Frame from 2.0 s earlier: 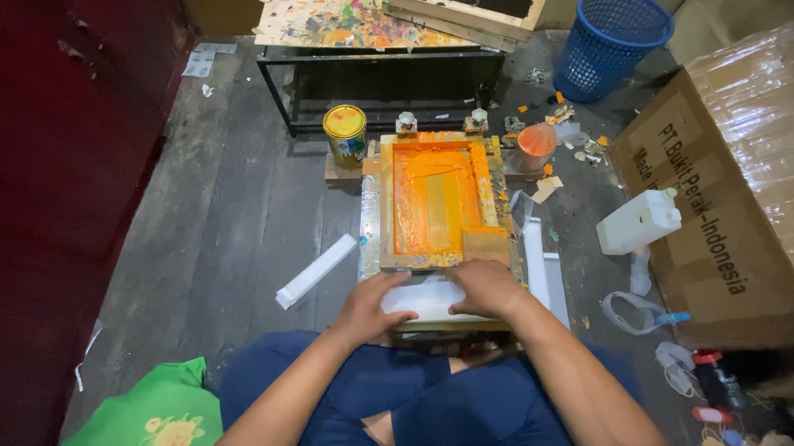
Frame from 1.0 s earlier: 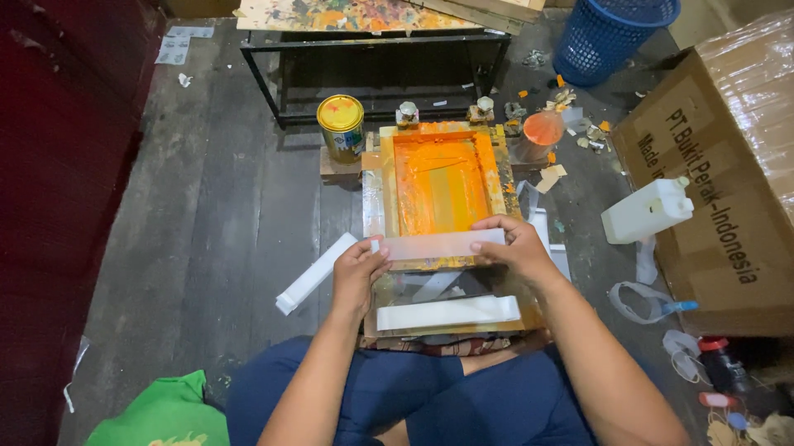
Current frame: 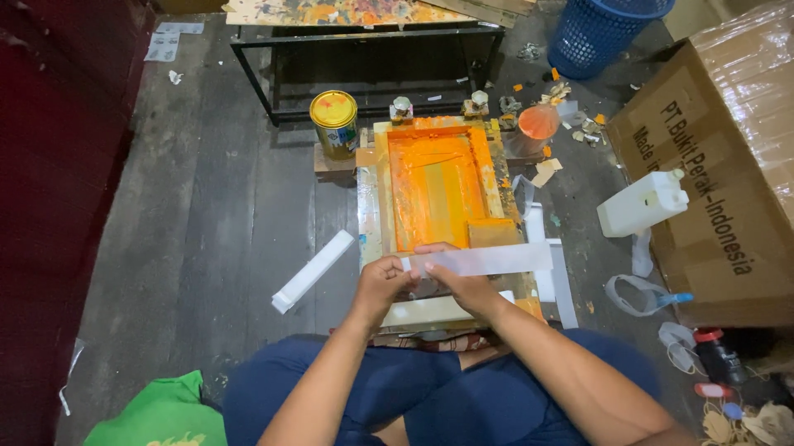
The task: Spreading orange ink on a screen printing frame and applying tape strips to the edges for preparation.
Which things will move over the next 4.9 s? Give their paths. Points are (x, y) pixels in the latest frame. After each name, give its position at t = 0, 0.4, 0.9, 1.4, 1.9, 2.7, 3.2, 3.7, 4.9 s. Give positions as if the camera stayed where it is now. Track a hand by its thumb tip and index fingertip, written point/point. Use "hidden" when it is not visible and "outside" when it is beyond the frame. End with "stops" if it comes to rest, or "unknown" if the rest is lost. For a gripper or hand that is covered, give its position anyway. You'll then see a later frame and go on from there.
translucent white strip: (478, 261) (484, 264) (469, 260) (434, 255) (405, 248) (390, 255) (385, 271) (380, 268) (429, 237)
left hand: (419, 273)/(410, 275) (426, 278)/(418, 283) (416, 268)/(408, 274) (380, 250)/(383, 253) (349, 242)/(352, 243) (389, 249)/(397, 228) (421, 275)/(432, 250) (408, 261)/(423, 248) (372, 243)/(382, 242)
right hand: (425, 265)/(417, 252) (419, 272)/(409, 259) (434, 261)/(427, 253) (444, 252)/(437, 241) (449, 247)/(442, 233) (445, 253)/(438, 240) (435, 267)/(440, 263) (441, 266)/(446, 262) (486, 225)/(494, 224)

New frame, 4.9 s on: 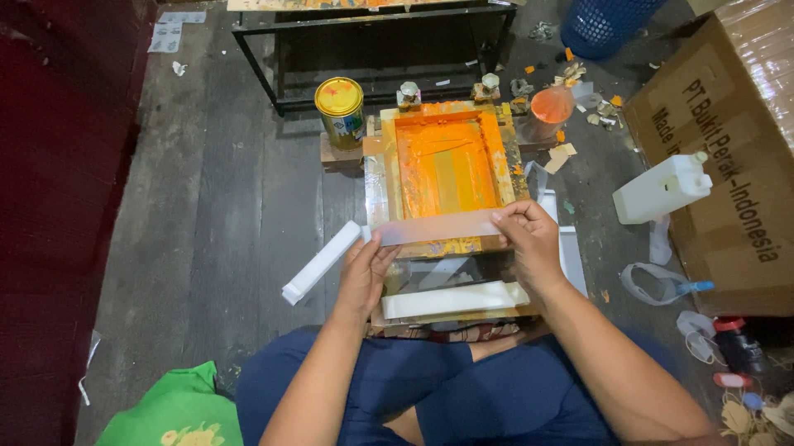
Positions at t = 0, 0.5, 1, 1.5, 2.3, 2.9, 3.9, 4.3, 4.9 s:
translucent white strip: (434, 228) (433, 225) (434, 221) (435, 221) (443, 225) (454, 228) (480, 236) (500, 249) (494, 250)
left hand: (376, 235)/(386, 233) (374, 233)/(373, 229) (373, 234)/(368, 230) (374, 238)/(368, 236) (374, 240)/(373, 224) (388, 242)/(380, 225) (407, 256)/(404, 232) (425, 282)/(426, 253) (430, 279)/(431, 256)
right hand: (494, 214)/(502, 213) (490, 214)/(498, 213) (489, 217)/(498, 211) (499, 217)/(504, 210) (490, 218)/(507, 210) (484, 225)/(481, 207) (479, 228)/(465, 212) (449, 252)/(439, 237) (447, 256)/(442, 246)

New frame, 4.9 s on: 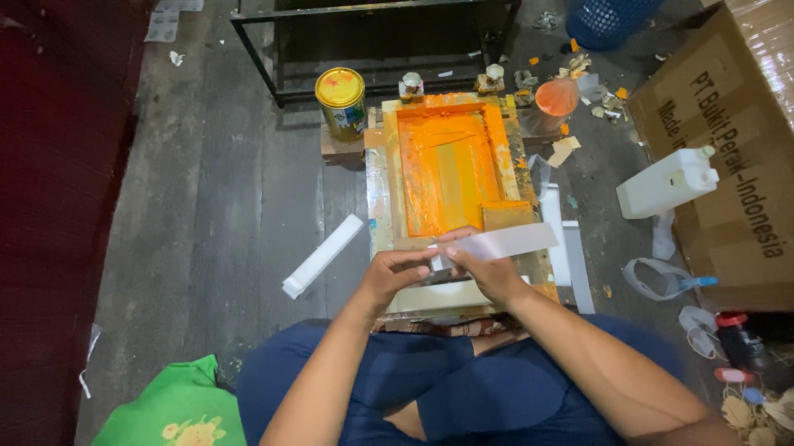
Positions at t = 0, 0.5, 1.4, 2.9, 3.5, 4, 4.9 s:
translucent white strip: (495, 244) (491, 241) (454, 239) (427, 230) (424, 228) (414, 232) (370, 261)
left hand: (431, 272)/(432, 250) (423, 255)/(419, 246) (387, 231)/(379, 228) (365, 225)/(359, 219) (362, 224)/(357, 216) (386, 235)/(385, 214) (431, 267)/(447, 254)
right hand: (448, 250)/(442, 239) (456, 244)/(451, 232) (461, 235)/(458, 222) (479, 227)/(473, 214) (486, 225)/(478, 212) (473, 232)/(475, 223) (433, 270)/(436, 266)

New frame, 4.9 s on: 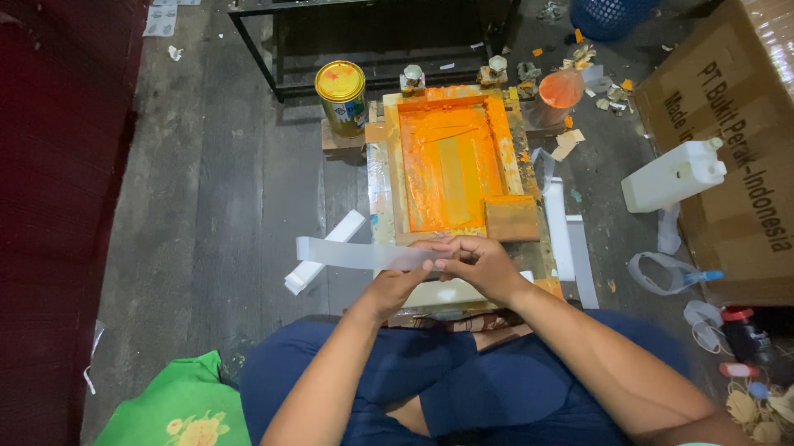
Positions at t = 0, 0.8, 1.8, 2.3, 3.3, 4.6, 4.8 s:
translucent white strip: (372, 256) (378, 254) (398, 246) (420, 240) (440, 234) (465, 221) (464, 220)
left hand: (433, 263)/(450, 249) (426, 250)/(444, 242) (414, 244)/(421, 230) (413, 239)/(416, 225) (412, 236)/(405, 226) (453, 271)/(454, 265) (450, 268)/(451, 260)
right hand: (436, 265)/(439, 262) (444, 260)/(444, 255) (461, 242)/(461, 241) (482, 225)/(483, 228) (481, 233)/(477, 232) (474, 221)/(476, 223) (475, 220)/(475, 221)

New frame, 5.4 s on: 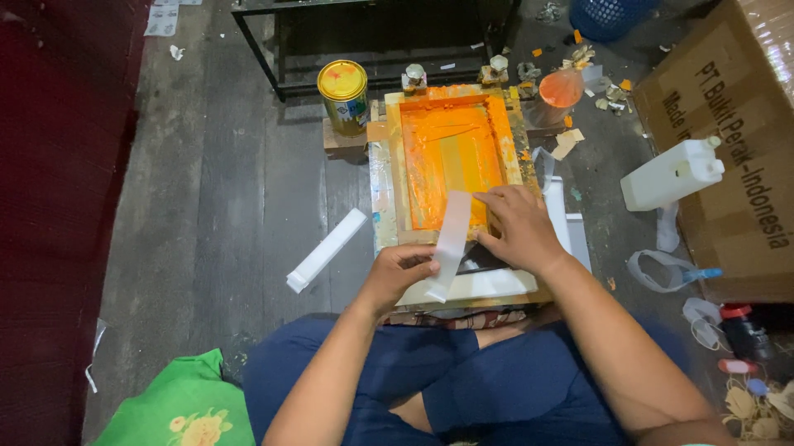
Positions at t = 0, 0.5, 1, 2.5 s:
translucent white strip: (450, 244) (453, 253) (455, 274) (457, 212)
wooden screen printing frame with orange ink: (455, 164) (455, 164) (457, 164) (472, 128)
wooden squeegee: (513, 208) (513, 208) (511, 236) (666, 165)
left hand: (443, 267)/(439, 250) (433, 278)/(433, 260) (427, 298)/(433, 275) (476, 271)/(465, 251)
right hand: (479, 231)/(477, 197) (498, 246)/(492, 208) (503, 234)/(488, 202) (500, 170)/(511, 135)

